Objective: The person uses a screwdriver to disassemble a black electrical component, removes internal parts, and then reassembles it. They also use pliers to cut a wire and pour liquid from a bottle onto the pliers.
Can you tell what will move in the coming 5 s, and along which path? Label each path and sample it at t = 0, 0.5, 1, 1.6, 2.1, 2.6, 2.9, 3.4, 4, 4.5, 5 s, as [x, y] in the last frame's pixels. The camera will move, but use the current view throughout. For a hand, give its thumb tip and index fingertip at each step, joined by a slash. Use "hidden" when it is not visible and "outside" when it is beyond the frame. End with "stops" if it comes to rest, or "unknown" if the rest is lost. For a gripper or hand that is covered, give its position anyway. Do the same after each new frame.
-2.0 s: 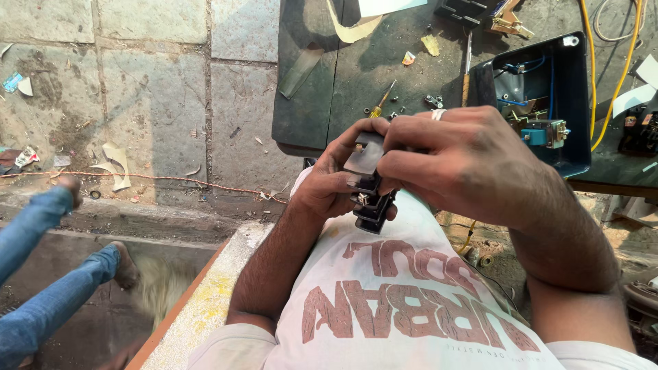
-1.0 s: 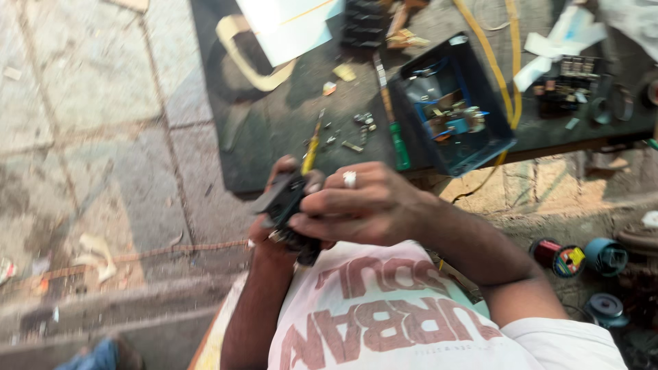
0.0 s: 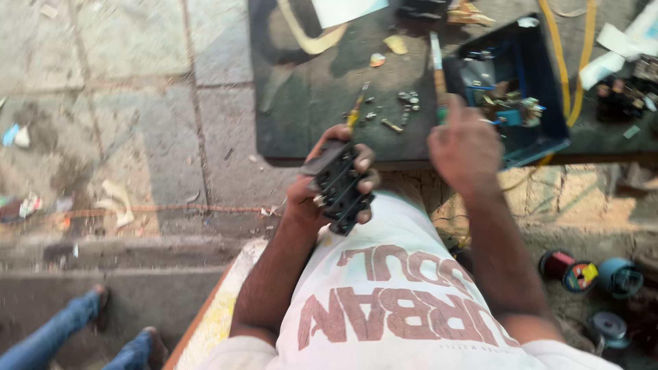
black plastic contactor block: [339, 186] [343, 190] [343, 189] [347, 187] [349, 187] [352, 186] [355, 185] [337, 186] stops
long green-handled screwdriver: [439, 82] [489, 211] [480, 212] [475, 208] [478, 205] [484, 205] [488, 202] [446, 207] [442, 197] [439, 196] [437, 191]
left hand: [313, 186]/[344, 133] [316, 189]/[350, 141] [321, 188]/[355, 137] [326, 185]/[358, 135] [330, 186]/[359, 137] [337, 186]/[363, 133] [339, 185]/[364, 132] [322, 192]/[339, 139] [324, 191]/[339, 137] [322, 186]/[336, 137] [333, 183]/[340, 130]
right hand: [441, 124]/[454, 92] [516, 245]/[501, 216] [535, 247]/[492, 224] [510, 245]/[518, 194] [519, 237]/[525, 188] [518, 222]/[528, 192] [507, 215]/[522, 187] [489, 235]/[510, 201] [476, 224]/[505, 191] [474, 217]/[502, 188] [471, 217]/[487, 183]

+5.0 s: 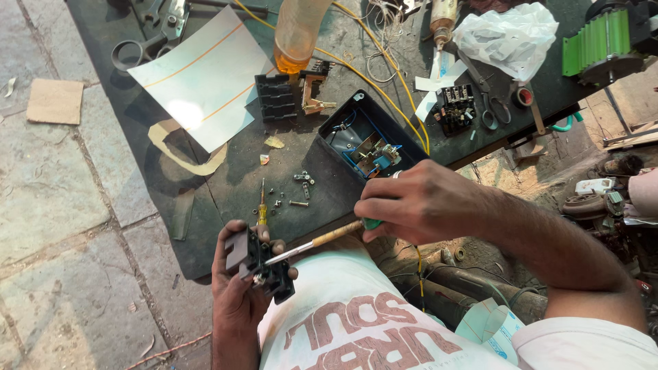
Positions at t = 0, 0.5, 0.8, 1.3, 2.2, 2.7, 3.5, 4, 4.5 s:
black plastic contactor block: [257, 265] [274, 256] [280, 255] [275, 253] [270, 250] [272, 254] [269, 259] [268, 263] [270, 268]
long green-handled screwdriver: [335, 234] [358, 203] [355, 197] [346, 186] [360, 171] [362, 179] [359, 188] [364, 190] [357, 202]
left hand: [247, 267]/[242, 222] [277, 257]/[256, 222] [288, 257]/[260, 224] [285, 262]/[247, 230] [278, 257]/[240, 225] [279, 257]/[248, 225] [277, 262]/[249, 225] [276, 264]/[246, 228] [275, 281]/[251, 231]
right hand: [368, 242]/[366, 212] [374, 202]/[361, 188] [359, 205]/[349, 186] [346, 194]/[338, 180] [360, 183]/[351, 173] [366, 186]/[362, 169] [365, 188]/[362, 178] [371, 182]/[369, 185] [376, 208]/[360, 194]

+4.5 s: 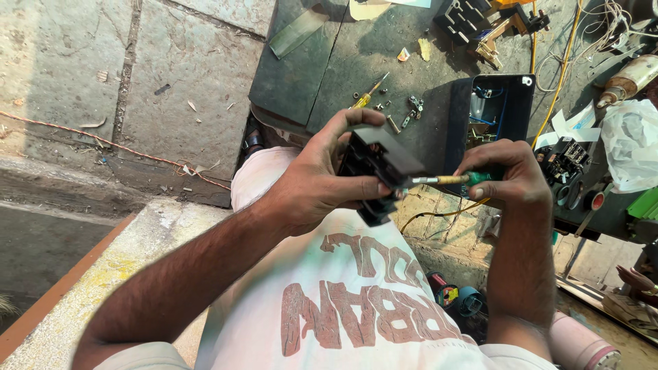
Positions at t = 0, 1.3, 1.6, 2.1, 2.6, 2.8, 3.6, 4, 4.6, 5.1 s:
black plastic contactor block: [378, 173] [361, 234] [362, 196] [397, 206] [384, 200] [384, 200] [398, 223] [395, 211] [405, 163] [409, 176]
long green-handled screwdriver: [454, 180] [464, 253] [547, 289] [504, 251] [444, 236] [448, 238] [446, 271] [441, 263] [611, 217] [507, 136]
left hand: [385, 191]/[382, 123] [348, 229]/[386, 168] [361, 159]/[407, 154] [394, 185]/[458, 157] [378, 178]/[431, 169] [376, 179]/[433, 165] [382, 209]/[435, 181] [382, 193]/[430, 167] [401, 173]/[396, 113] [409, 183]/[406, 136]
right hand: [473, 200]/[461, 176] [483, 285]/[491, 252] [536, 293]/[596, 277] [509, 295]/[534, 259] [474, 278]/[493, 246] [475, 275]/[495, 242] [480, 309]/[493, 276] [493, 308]/[494, 264] [544, 243]/[568, 218] [455, 181]/[484, 165]

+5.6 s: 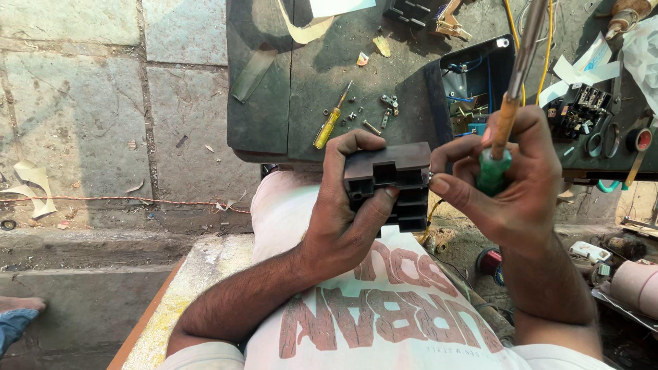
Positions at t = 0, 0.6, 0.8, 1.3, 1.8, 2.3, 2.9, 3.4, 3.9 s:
black plastic contactor block: [389, 185] [299, 216] [296, 215] [315, 211] [318, 221] [297, 203] [312, 174] [324, 177] [344, 154]
long green-handled screwdriver: [507, 113] [438, 222] [436, 229] [449, 236] [455, 246] [461, 211] [421, 83] [408, 92] [408, 92]
small metal contact strip: [387, 100] [387, 100] [387, 100] [387, 100] [387, 100] [387, 100] [387, 100] [387, 100] [413, 150]
left hand: [391, 188]/[378, 144] [272, 208]/[339, 168] [270, 199]/[336, 168] [296, 199]/[353, 166] [299, 212]/[353, 173] [264, 195]/[315, 143] [299, 161]/[317, 124] [325, 169]/[324, 130] [347, 180]/[324, 116]
right hand: [445, 174]/[488, 135] [494, 236]/[500, 204] [506, 249]/[506, 218] [514, 253]/[513, 243] [505, 264]/[509, 261] [529, 248]/[513, 198] [409, 139]/[413, 111] [394, 118]/[401, 96] [423, 153]/[428, 136]

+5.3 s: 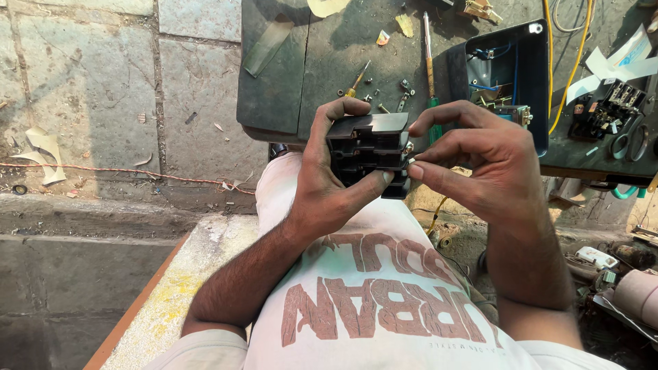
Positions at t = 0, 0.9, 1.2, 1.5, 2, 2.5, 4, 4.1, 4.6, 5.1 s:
black plastic contactor block: [370, 154] [370, 161] [372, 165] [369, 166] [374, 169] [375, 165] [296, 177] [294, 181] [316, 186] [312, 182]
small metal contact strip: [407, 163] [407, 164] [408, 170] [406, 173] [409, 177] [411, 172] [305, 191] [298, 195] [315, 199] hidden
left hand: [385, 175]/[362, 108] [378, 181]/[356, 114] [379, 183]/[357, 114] [388, 183]/[360, 116] [384, 185]/[366, 119] [380, 188]/[366, 123] [284, 187]/[303, 110] [274, 189]/[306, 120] [301, 190]/[340, 134] [307, 182]/[347, 140]
right hand: [415, 172]/[421, 161] [416, 173]/[419, 159] [414, 177]/[419, 163] [413, 181]/[421, 167] [411, 186]/[419, 172] [415, 178]/[420, 165] [377, 106]/[380, 99] [374, 128]/[382, 116] [342, 201]/[334, 202] [337, 206]/[314, 195]

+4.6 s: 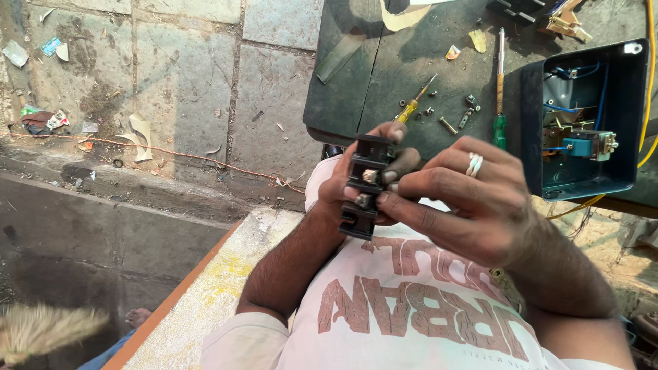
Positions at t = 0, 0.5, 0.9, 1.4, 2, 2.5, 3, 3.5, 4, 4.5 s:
black plastic contactor block: [365, 187] [361, 183] [367, 170] [346, 172] [343, 167] [339, 146] [341, 151] [364, 165] [371, 179] [380, 168]
small metal contact strip: [363, 199] hidden hidden hidden hidden hidden hidden [343, 167] [349, 180] [362, 169]
left hand: [350, 189]/[393, 140] [356, 183]/[400, 146] [367, 158]/[391, 136] [340, 146]/[377, 137] [329, 153]/[368, 142] [328, 150]/[366, 138] [333, 152]/[373, 137] [357, 148]/[403, 133] [372, 151]/[423, 144] [362, 160]/[420, 152]
right hand: [388, 204]/[381, 204] [382, 207]/[362, 194] [394, 206]/[392, 196] [371, 202]/[377, 199] [374, 203]/[382, 191] [365, 179]/[365, 174] [368, 187]/[370, 180] [376, 217]/[379, 194] [377, 213]/[380, 200] [383, 188]/[391, 177]

